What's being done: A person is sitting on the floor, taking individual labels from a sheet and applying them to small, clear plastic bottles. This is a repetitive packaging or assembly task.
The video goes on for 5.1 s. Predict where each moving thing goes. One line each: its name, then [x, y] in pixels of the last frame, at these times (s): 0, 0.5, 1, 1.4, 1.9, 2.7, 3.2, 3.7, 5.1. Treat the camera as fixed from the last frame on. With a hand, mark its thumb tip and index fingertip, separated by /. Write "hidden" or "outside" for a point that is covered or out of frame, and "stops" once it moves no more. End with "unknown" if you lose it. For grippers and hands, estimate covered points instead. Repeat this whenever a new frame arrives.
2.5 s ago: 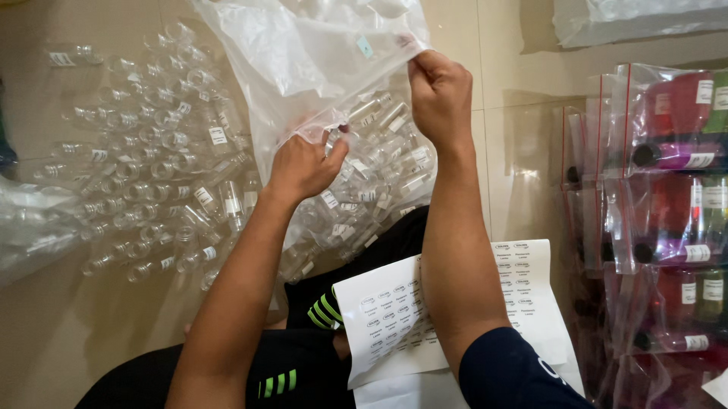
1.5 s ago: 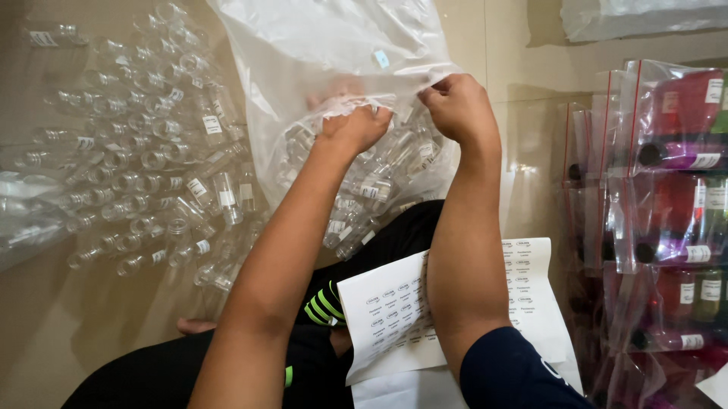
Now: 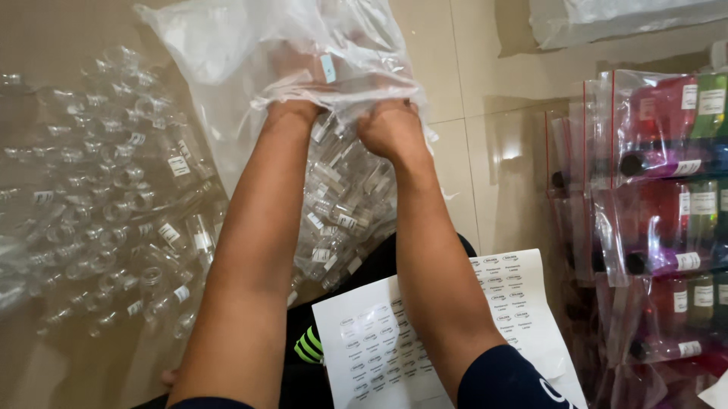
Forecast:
translucent white plastic bag: [290, 97] [276, 99] [294, 98] [287, 106] [215, 183] [236, 400] stops
bunch of small clear bottles: hidden hidden [312, 57] [308, 76] [277, 237] outside outside outside outside
bunch of small clear bottles: hidden hidden hidden [367, 81] [363, 160] [350, 373] outside outside outside
left hand: [346, 79]/[321, 72] [348, 55]/[346, 48] [344, 32]/[323, 14] [304, 55]/[263, 119] [347, 180]/[284, 179] outside outside outside outside
right hand: [362, 120]/[376, 127] [359, 115]/[364, 115] [344, 99]/[345, 91] [349, 116]/[351, 116] [305, 224]/[335, 191] outside/[341, 337] outside outside outside

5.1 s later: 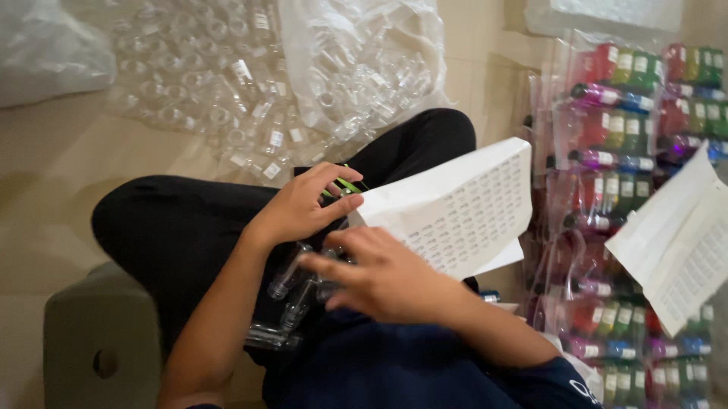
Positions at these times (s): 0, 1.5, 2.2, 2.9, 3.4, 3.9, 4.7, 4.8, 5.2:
white sheet of printed labels: [455, 216] [444, 210] [442, 211] [434, 213] stops
small white printed label: hidden hidden [439, 149] [475, 120] [467, 128] [457, 131] [411, 98] [398, 96] [375, 98]
left hand: [362, 207]/[360, 186] [414, 151]/[415, 154] [410, 151]/[411, 155] [337, 125]/[334, 122] [311, 145]/[306, 148] [314, 157]/[311, 156] [333, 98]/[347, 85] [341, 105]/[352, 84] [338, 105]/[351, 84]
right hand: [333, 309]/[312, 267] [454, 148]/[444, 146] [443, 149]/[436, 148] [492, 123]/[493, 122] [482, 128]/[484, 126] [467, 135]/[473, 124] [425, 105]/[419, 93] [407, 101]/[404, 85] [383, 102]/[383, 97]

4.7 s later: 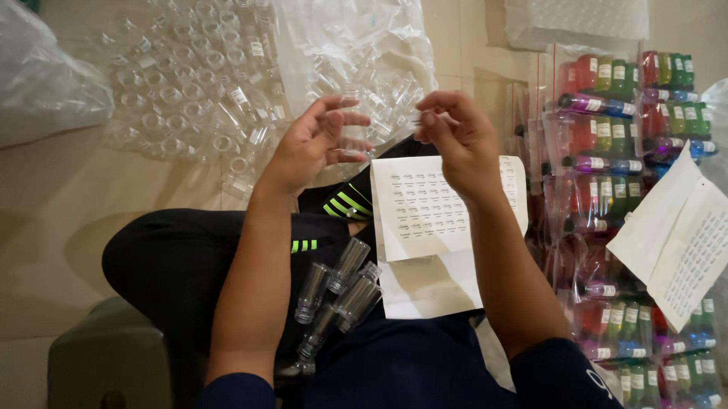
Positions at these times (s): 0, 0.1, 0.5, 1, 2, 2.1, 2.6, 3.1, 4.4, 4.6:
small clear plastic bottle: [354, 123] [355, 123] [357, 113] [356, 112] [356, 114] [356, 114] [356, 116] [367, 139] hidden hidden
small white printed label: [416, 118] [404, 117] [382, 120] [372, 124] [365, 128] [365, 128] [364, 130] [368, 140] hidden hidden
small clear plastic bottle: [348, 264] [348, 264] [348, 264] [348, 264] [348, 264] [348, 264] [348, 264] [348, 264] [347, 268] [354, 241]
left hand: [340, 121]/[352, 108] [349, 128]/[357, 108] [346, 128]/[357, 107] [344, 124]/[358, 107] [349, 128]/[360, 105] [349, 128]/[360, 105] [350, 129]/[362, 108] [370, 133]/[375, 117] [348, 136]/[350, 139] [357, 134]/[363, 145]
right hand: [429, 123]/[424, 113] [413, 121]/[410, 106] [390, 123]/[390, 118] [379, 127]/[384, 114] [372, 130]/[386, 114] [372, 130]/[385, 115] [371, 130]/[388, 118] [376, 137]/[377, 130] [353, 278]/[348, 254] [362, 252]/[358, 231]

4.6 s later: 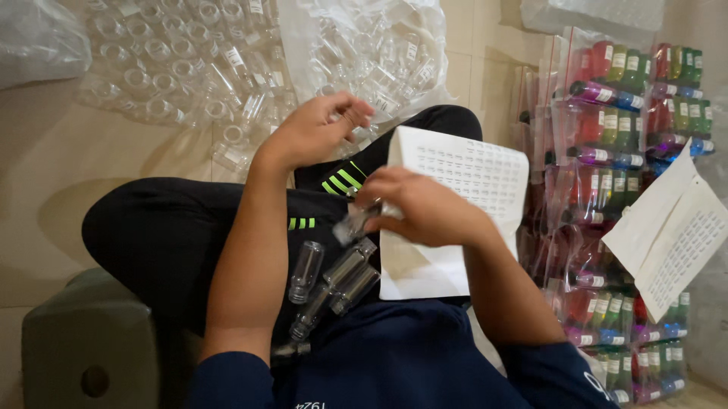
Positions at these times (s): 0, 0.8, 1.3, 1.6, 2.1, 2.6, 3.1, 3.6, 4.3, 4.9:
small clear plastic bottle: [357, 222] [388, 130] [384, 122] [380, 116] [395, 89] [399, 97] [402, 93] [403, 96] [407, 102] [410, 113]
small white printed label: hidden hidden [473, 147] [481, 124] [444, 109] [429, 102] [412, 112] stops
left hand: [368, 106]/[372, 120] [422, 153]/[386, 131] [402, 156]/[379, 135] [406, 144]/[372, 126] [380, 99]/[386, 76] [392, 115]/[399, 91] [385, 110]/[400, 93] [385, 115]/[405, 96] [386, 119]/[405, 99] [394, 123]/[404, 100]
right hand: [366, 233]/[363, 212] [479, 156]/[478, 140] [476, 150]/[473, 149] [494, 129]/[495, 127] [450, 114]/[456, 100] [442, 106]/[443, 101] [419, 119]/[440, 89] [415, 122]/[437, 95] [416, 124]/[439, 103] [417, 127]/[424, 102]

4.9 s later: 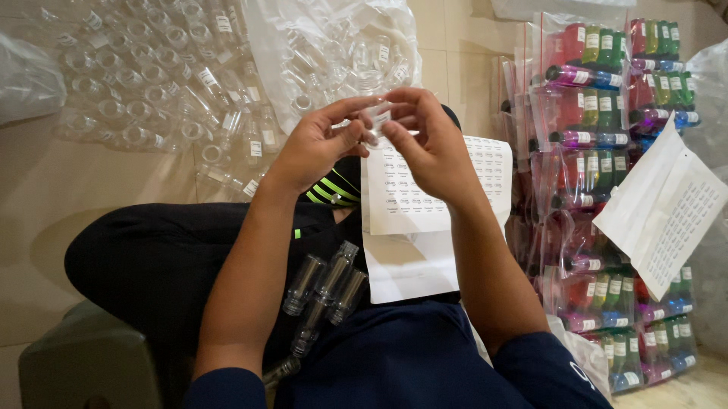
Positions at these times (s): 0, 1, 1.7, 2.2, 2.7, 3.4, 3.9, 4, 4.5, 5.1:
small clear plastic bottle: [375, 117] [383, 58] hidden hidden hidden hidden hidden hidden hidden hidden
small clear plastic bottle: [304, 284] [304, 284] [301, 261] [339, 125] [349, 139] [349, 137] [349, 137] [348, 136] [338, 116] [363, 103]
small white printed label: hidden hidden hidden hidden hidden [464, 142] [463, 142] [466, 139] [464, 121] [408, 119]
left hand: [364, 128]/[373, 104] [326, 152]/[317, 162] [314, 111]/[326, 124] [377, 147]/[362, 138] [373, 156]/[367, 147] [369, 157]/[363, 146] [369, 157]/[363, 146] [368, 157]/[362, 147] [331, 102]/[326, 96] [356, 119]/[357, 85]
right hand: [386, 130]/[391, 105] [376, 89]/[388, 71] [324, 266]/[319, 241] [436, 162]/[433, 143] [456, 150]/[453, 145] [467, 142]/[468, 139] [461, 148]/[459, 146] [463, 147]/[462, 143] [475, 126]/[477, 123] [419, 125]/[420, 117]

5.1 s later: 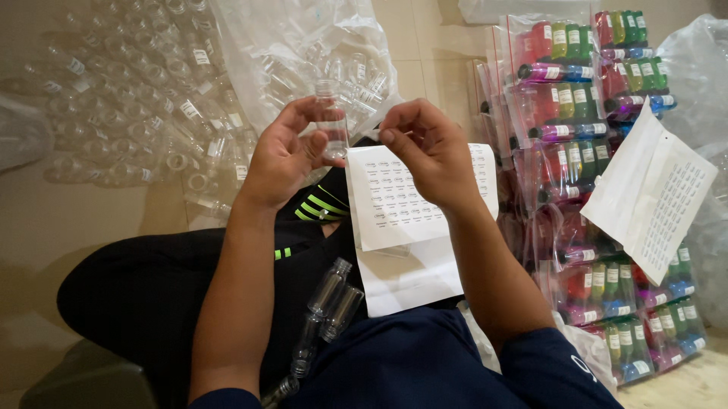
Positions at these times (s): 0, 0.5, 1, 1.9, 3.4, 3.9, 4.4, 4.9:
small white printed label: [375, 134] [352, 141] [347, 142] [345, 143] hidden hidden hidden hidden
small clear plastic bottle: [330, 285] [330, 285] [330, 285] [330, 285] [330, 285] [327, 291] [335, 223] [340, 157]
left hand: [325, 139]/[325, 106] [326, 142]/[327, 108] [326, 144]/[330, 107] [334, 143]/[344, 113] [292, 124]/[303, 122] [304, 125]/[315, 127] [365, 224]/[367, 202] [376, 163]/[352, 152]
right hand: [386, 139]/[386, 131] [361, 144]/[361, 137] [356, 146]/[366, 129] [350, 147]/[368, 130] [357, 96]/[359, 89] [343, 286]/[340, 276] [361, 227]/[358, 203] [453, 159]/[447, 148]

